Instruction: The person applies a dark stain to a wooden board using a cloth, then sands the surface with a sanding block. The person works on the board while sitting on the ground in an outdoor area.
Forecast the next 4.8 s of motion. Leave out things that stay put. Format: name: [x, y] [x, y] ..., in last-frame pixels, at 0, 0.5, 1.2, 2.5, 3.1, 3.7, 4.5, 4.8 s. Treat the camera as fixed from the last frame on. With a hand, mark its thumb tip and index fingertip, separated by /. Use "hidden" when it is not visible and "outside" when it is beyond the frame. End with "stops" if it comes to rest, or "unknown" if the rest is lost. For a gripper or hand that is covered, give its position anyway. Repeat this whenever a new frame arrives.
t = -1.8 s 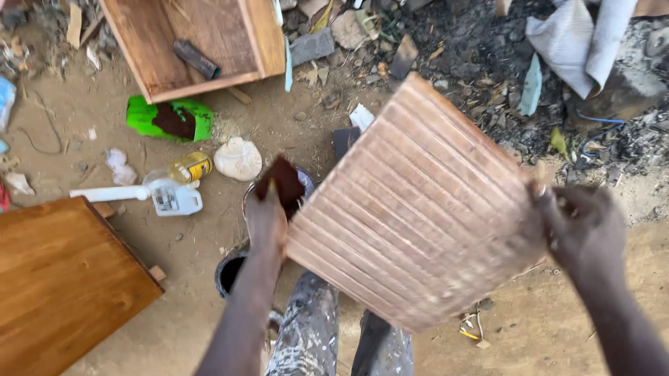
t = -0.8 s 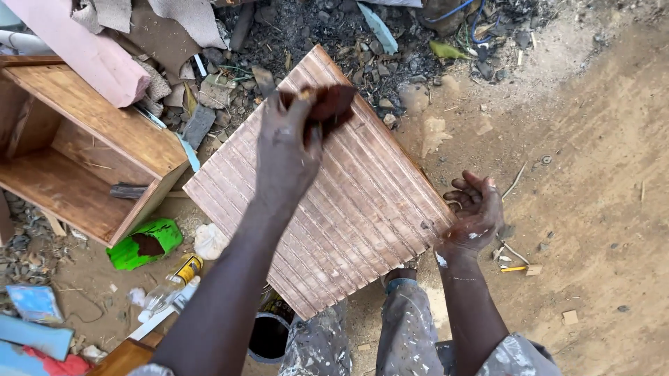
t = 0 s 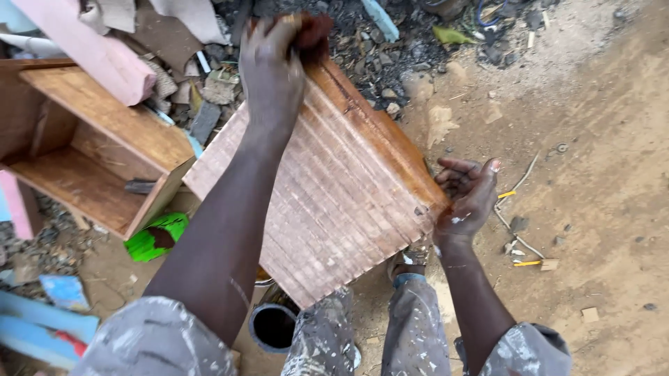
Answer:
grooved wooden drawer panel: [316, 180] [314, 175] [316, 174] [309, 172] [309, 174] [310, 169] [306, 167] [300, 169]
dark brown staining cloth: [311, 34] [464, 222] [355, 134] [308, 84] [276, 50] [416, 239] [351, 173] [352, 214]
left hand: [285, 47]/[304, 18] [449, 234]/[468, 226] [348, 140]/[349, 128] [294, 95]/[298, 63] [262, 69]/[265, 31] [386, 250]/[399, 238] [346, 196]/[351, 177] [350, 220]/[345, 203]
right hand: [497, 165]/[446, 162] [523, 158]/[441, 144] [419, 134]/[407, 142] [402, 144]/[409, 149] [402, 143]/[407, 149] [401, 141]/[410, 144] [400, 145]/[408, 140] [360, 164]/[375, 124]

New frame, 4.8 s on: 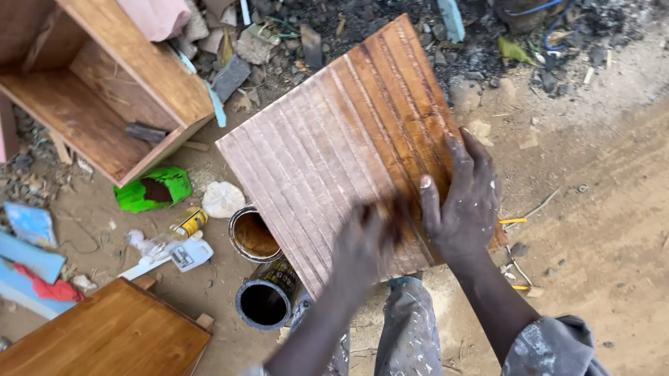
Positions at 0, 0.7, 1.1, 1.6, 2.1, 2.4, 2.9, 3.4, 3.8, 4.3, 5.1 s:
dark brown staining cloth: [391, 219] [342, 89] [430, 269] [405, 209] [396, 250] [347, 140] [409, 279] [298, 72] [402, 291] [316, 138] [343, 246]
left hand: [387, 225]/[387, 207] [320, 86]/[331, 84] [426, 293]/[424, 271] [409, 231]/[393, 215] [400, 264]/[383, 246] [358, 148]/[328, 137] [410, 288]/[400, 268] [318, 97]/[277, 72] [403, 288]/[397, 272] [323, 152]/[290, 135] [335, 253]/[330, 236]
right hand: [428, 176]/[452, 137] [421, 174]/[449, 142] [419, 173]/[447, 142] [421, 172]/[447, 143] [413, 175]/[410, 133] [407, 175]/[404, 136] [411, 183]/[406, 137] [388, 177]/[402, 135] [383, 170]/[398, 133] [385, 179]/[405, 137] [385, 181]/[406, 143]

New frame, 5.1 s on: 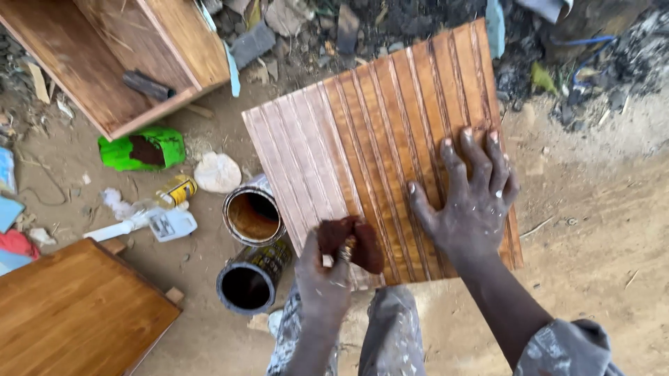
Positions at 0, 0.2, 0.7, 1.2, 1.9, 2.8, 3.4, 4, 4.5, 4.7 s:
dark brown staining cloth: [353, 242] [352, 224] [364, 249] [323, 124] [374, 263] [353, 256] [342, 215] [343, 266] [328, 237] [357, 318]
left hand: [344, 248]/[342, 230] [342, 238]/[345, 205] [375, 269]/[348, 248] [340, 130]/[309, 105] [379, 260]/[357, 243] [353, 262]/[344, 254] [356, 227]/[316, 191] [348, 275]/[336, 263] [332, 234]/[316, 213] [373, 310]/[357, 309]
right hand: [415, 184]/[445, 148] [414, 183]/[444, 149] [388, 194]/[391, 147] [388, 194]/[388, 158] [387, 192]/[388, 156] [379, 194]/[387, 156] [380, 197]/[389, 157] [381, 201]/[389, 158] [381, 194]/[386, 158] [379, 193]/[386, 158]

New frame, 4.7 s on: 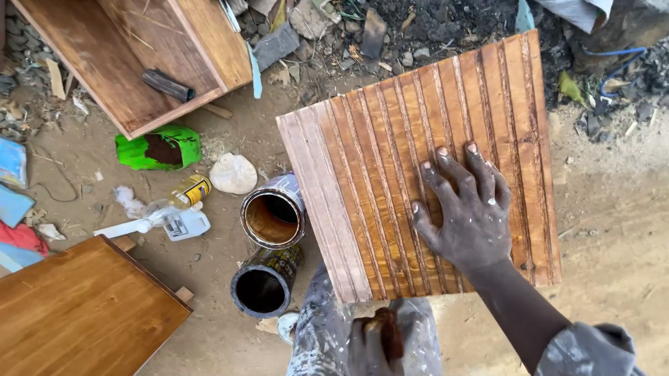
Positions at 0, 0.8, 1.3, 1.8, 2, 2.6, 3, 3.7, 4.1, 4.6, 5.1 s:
grooved wooden drawer panel: [426, 175] [427, 183] [431, 178] [425, 178] [424, 182] [427, 185] [430, 180] [419, 178] [418, 179] [421, 191] [425, 189]
dark brown staining cloth: [387, 331] [331, 122] [300, 116] [359, 280] [318, 131] [363, 317] [347, 282] [357, 328] [292, 151] [337, 315] [315, 205]
left hand: [404, 324]/[386, 322] [350, 122]/[322, 113] [311, 105]/[284, 102] [364, 273]/[347, 271] [336, 138]/[291, 124] [359, 316]/[351, 307] [353, 278]/[344, 264] [354, 327]/[347, 319] [304, 161]/[275, 144] [328, 299]/[338, 297] unknown
right hand: [418, 205]/[427, 170] [416, 208]/[424, 176] [417, 207]/[428, 173] [416, 205]/[428, 172] [417, 208]/[427, 176] [419, 207]/[430, 175] [378, 213]/[387, 175] [370, 213]/[381, 180] [370, 214]/[380, 179] [375, 217]/[381, 176] [379, 213]/[390, 178]

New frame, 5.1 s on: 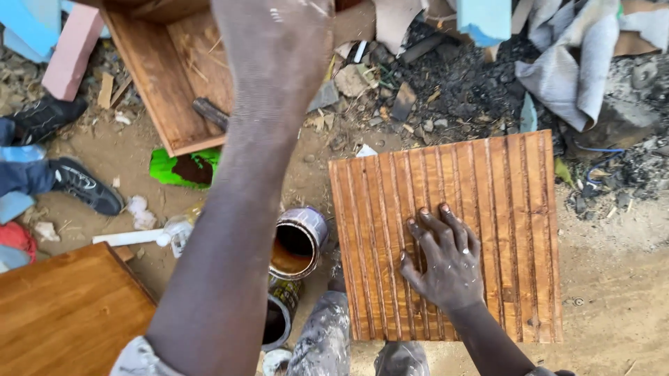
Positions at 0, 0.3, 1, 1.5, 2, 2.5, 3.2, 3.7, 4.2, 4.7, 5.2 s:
grooved wooden drawer panel: [447, 242] [444, 237] [451, 245] [461, 237] [465, 234] [465, 241] [483, 249] [488, 252] [527, 261] [520, 275] [537, 274]
dark brown staining cloth: [347, 243] [341, 182] [334, 129] [530, 128] [483, 136] [476, 105] [585, 305] [627, 263] [582, 261] [559, 165] [521, 226]
right hand: [404, 258]/[416, 228] [376, 227]/[386, 189] [418, 225]/[432, 193] [466, 238]/[493, 207] [467, 235]/[513, 209] [463, 235]/[513, 207] [474, 237]/[502, 209] [476, 235]/[501, 213] [582, 375]/[587, 353] [560, 349]/[578, 325] [622, 350]/[564, 304]

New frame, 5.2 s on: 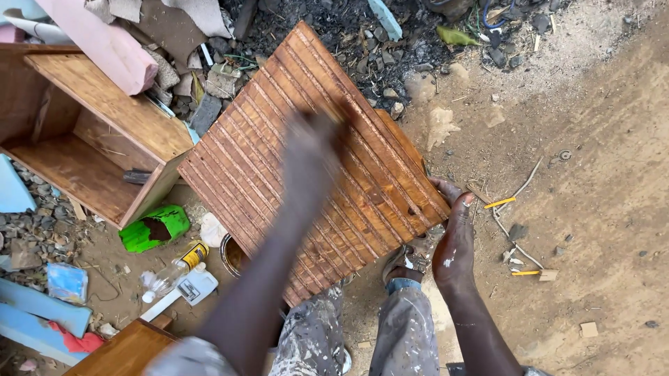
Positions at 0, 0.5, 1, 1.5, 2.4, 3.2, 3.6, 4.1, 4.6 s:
grooved wooden drawer panel: [311, 169] [280, 165] [296, 179] [301, 207] [220, 218] [188, 224] [205, 202] [212, 210] [225, 223]
dark brown staining cloth: [334, 127] [424, 346] [359, 310] [253, 259] [262, 216] [216, 151] [324, 350] [332, 292] [285, 293]
left hand: [334, 137]/[341, 131] [428, 352]/[423, 331] [360, 306]/[354, 289] [252, 257]/[262, 218] [258, 207]/[254, 202] [222, 154]/[208, 144] [321, 347]/[314, 334] [331, 290]/[327, 291] [274, 289]/[271, 279]
right hand: [468, 193]/[435, 176] [424, 158]/[420, 151] [245, 99]/[267, 82] [492, 184]/[513, 225] [254, 196]/[242, 163] [249, 196]/[243, 163] [245, 193]/[241, 162] [244, 194]/[240, 163] [249, 199]/[245, 166]

